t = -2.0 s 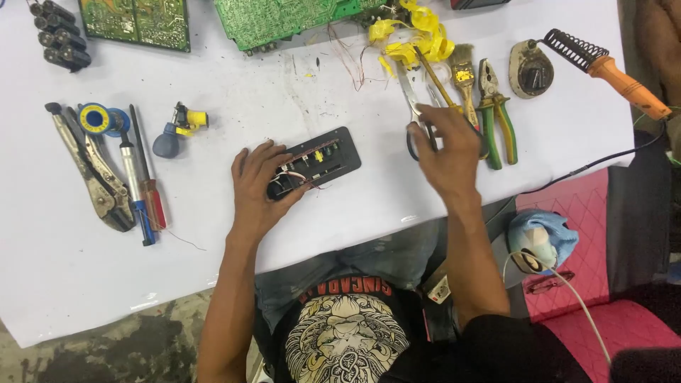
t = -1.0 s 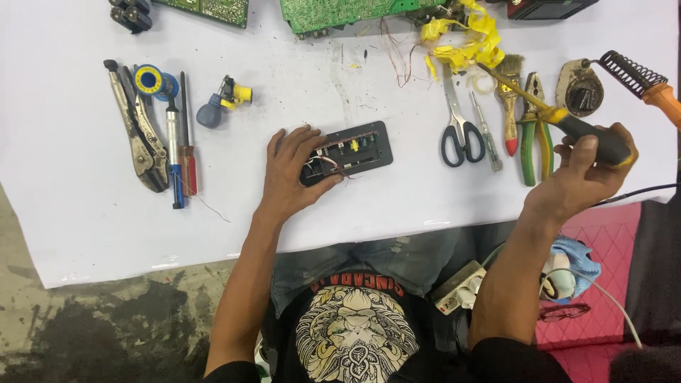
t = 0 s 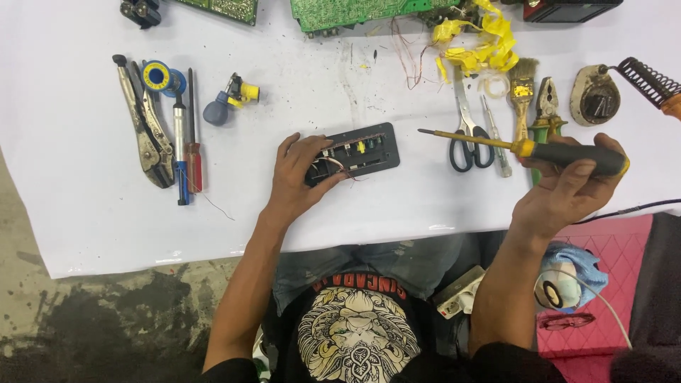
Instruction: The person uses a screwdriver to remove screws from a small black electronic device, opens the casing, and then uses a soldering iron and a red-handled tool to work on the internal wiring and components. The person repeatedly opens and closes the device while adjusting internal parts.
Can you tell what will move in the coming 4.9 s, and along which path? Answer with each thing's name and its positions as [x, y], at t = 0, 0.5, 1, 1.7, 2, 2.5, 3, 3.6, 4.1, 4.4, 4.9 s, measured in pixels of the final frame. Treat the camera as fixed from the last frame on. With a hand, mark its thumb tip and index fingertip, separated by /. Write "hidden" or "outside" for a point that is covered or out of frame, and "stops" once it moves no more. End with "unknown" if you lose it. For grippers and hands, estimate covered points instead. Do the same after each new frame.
black amplifier module with red circuit board: [351, 154] [343, 156] [343, 156] [348, 154] [351, 154] [352, 156] [353, 171] [354, 174] [361, 173] [361, 168] [369, 180]
yellow and black screwdriver: [537, 150] [524, 165] [461, 170] [511, 168] [463, 156] [413, 154] [413, 159] [411, 164] [408, 172] [414, 179] [450, 184]
left hand: [346, 174]/[329, 143] [331, 182]/[306, 138] [331, 185]/[312, 143] [333, 178]/[310, 145] [332, 179]/[313, 144] [328, 186]/[288, 126] [347, 199]/[324, 156] [352, 191]/[322, 162] [344, 181]/[326, 170] [340, 181]/[336, 179] [340, 203]/[339, 211]
right hand: [590, 163]/[601, 142] [580, 177]/[594, 148] [499, 182]/[525, 147] [573, 166]/[573, 138] [440, 150]/[445, 127] [386, 170]/[400, 137] [390, 178]/[407, 139] [390, 183]/[401, 144] [399, 184]/[401, 146] [400, 195]/[402, 146] [427, 192]/[430, 151]

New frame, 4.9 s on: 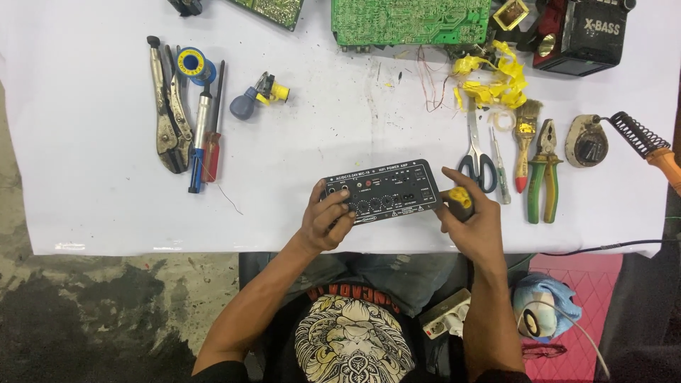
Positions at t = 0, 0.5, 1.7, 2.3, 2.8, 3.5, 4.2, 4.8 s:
black amplifier module with red circuit board: [383, 191] [384, 191] [382, 188] [386, 195] [377, 196] [384, 182] [385, 176] [384, 175]
yellow and black screwdriver: [460, 204] [460, 198] [468, 194] [462, 200] [411, 190] [419, 194] [424, 184] [425, 186]
left hand: [352, 210]/[352, 218] [359, 209]/[358, 220] [356, 206]/[358, 218] [356, 206]/[358, 218] [360, 205]/[357, 219] [366, 190]/[362, 202] [366, 186]/[363, 191] [366, 182]/[363, 189]
right hand: [436, 209]/[444, 171] [444, 194]/[436, 166] [444, 183]/[448, 171] [439, 199]/[443, 185] [400, 200]/[389, 177] [404, 203]/[397, 181] [402, 190]/[401, 172] [405, 192]/[399, 171]

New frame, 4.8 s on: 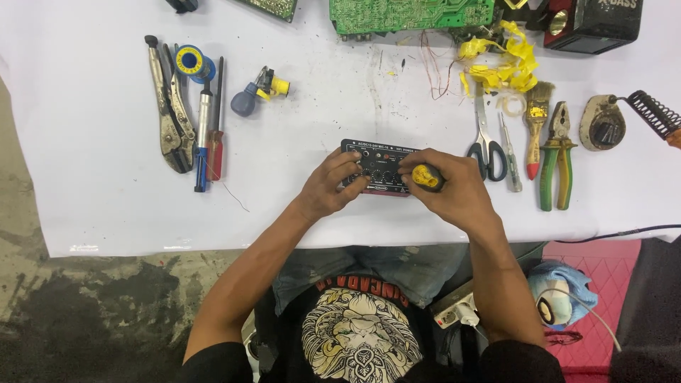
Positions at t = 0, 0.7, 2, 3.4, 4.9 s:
black amplifier module with red circuit board: [386, 168] [385, 162] [374, 147] [388, 175] [379, 139]
yellow and black screwdriver: [428, 178] [557, 186] [529, 151] [450, 188] [430, 174]
left hand: [368, 175]/[365, 182] [361, 167]/[354, 140] [367, 156]/[353, 121] [367, 181]/[371, 162] [363, 178]/[355, 137]
right hand: [407, 184]/[401, 164] [575, 155]/[585, 146] [590, 127]/[590, 122] [413, 206]/[416, 151] [413, 163]/[400, 141]

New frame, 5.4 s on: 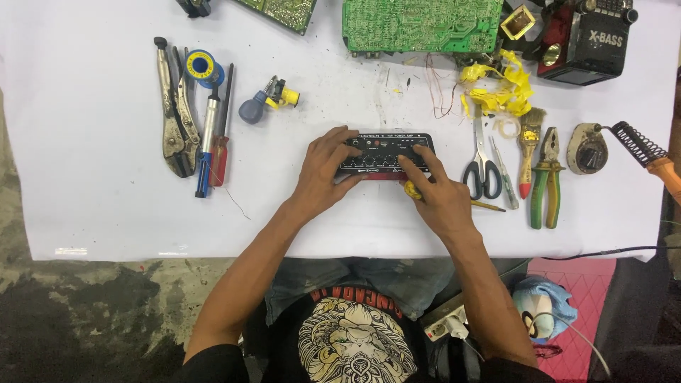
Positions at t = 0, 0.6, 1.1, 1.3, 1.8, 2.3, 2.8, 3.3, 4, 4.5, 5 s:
yellow and black screwdriver: [431, 195] [556, 188] [578, 181] [555, 152] [541, 141] [510, 100] [505, 110] [485, 109] [458, 101] [454, 108] [396, 110]
right hand: [412, 189]/[401, 162] [535, 166]/[553, 142] outside/[650, 168] [645, 140]/[641, 114] [617, 120]/[614, 104] [572, 71]/[569, 56] [582, 85]/[574, 58] [544, 78]/[535, 54] [440, 107]/[539, 51] [436, 109]/[537, 66] [377, 127]/[438, 62]

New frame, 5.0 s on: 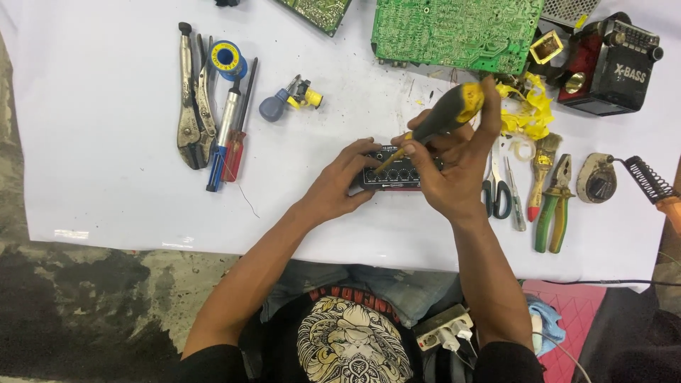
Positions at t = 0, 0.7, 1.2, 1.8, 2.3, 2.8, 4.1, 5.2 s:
black amplifier module with red circuit board: [400, 169] [411, 166] [415, 166] [415, 162] [410, 150] [405, 150] [393, 126] [424, 146]
yellow and black screwdriver: [432, 127] [549, 147] [576, 176] [502, 180] [453, 187] [441, 174] [449, 123] [484, 112]
left hand: [375, 190]/[381, 164] [377, 183]/[380, 165] [370, 182]/[376, 171] [369, 181]/[375, 169] [370, 180]/[373, 165] [371, 179]/[373, 161] [359, 137]/[365, 128] [387, 147]/[389, 142]
right hand: [408, 140]/[486, 85] [539, 145]/[642, 146] [582, 174]/[657, 171] [492, 186]/[520, 151] [447, 186]/[447, 157] [446, 174]/[420, 136] [444, 141]/[433, 103] [463, 123]/[463, 115]

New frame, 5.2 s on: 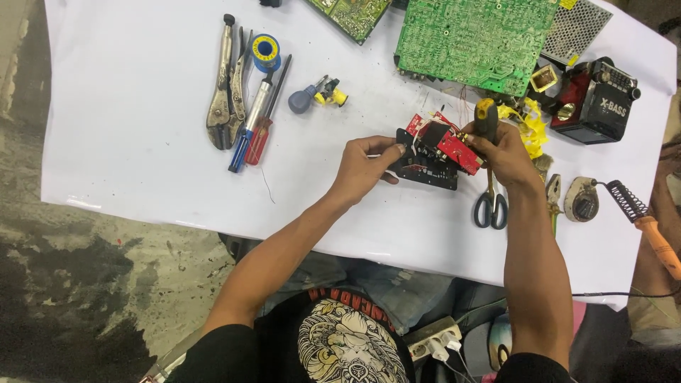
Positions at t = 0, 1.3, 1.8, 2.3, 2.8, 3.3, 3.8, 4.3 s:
black amplifier module with red circuit board: [434, 153] [439, 173] [436, 175] [438, 177] [439, 178] [421, 172] [414, 168] [416, 168]
yellow and black screwdriver: [487, 130] [515, 156] [522, 170] [526, 181] [519, 187] [483, 177] [468, 163] [466, 164]
left hand: [405, 147]/[405, 144] [405, 167]/[409, 161] [401, 172]/[404, 164] [401, 171]/[406, 168] [400, 172]/[405, 166] [390, 167]/[394, 162] [382, 162]/[387, 156] [418, 179]/[387, 155]
right hand: [468, 138]/[468, 131] [485, 160]/[490, 153] [488, 169]/[494, 164] [495, 171]/[502, 169] [491, 172]/[497, 169] [459, 176]/[463, 169] [454, 168]/[460, 161] [453, 170]/[455, 162]

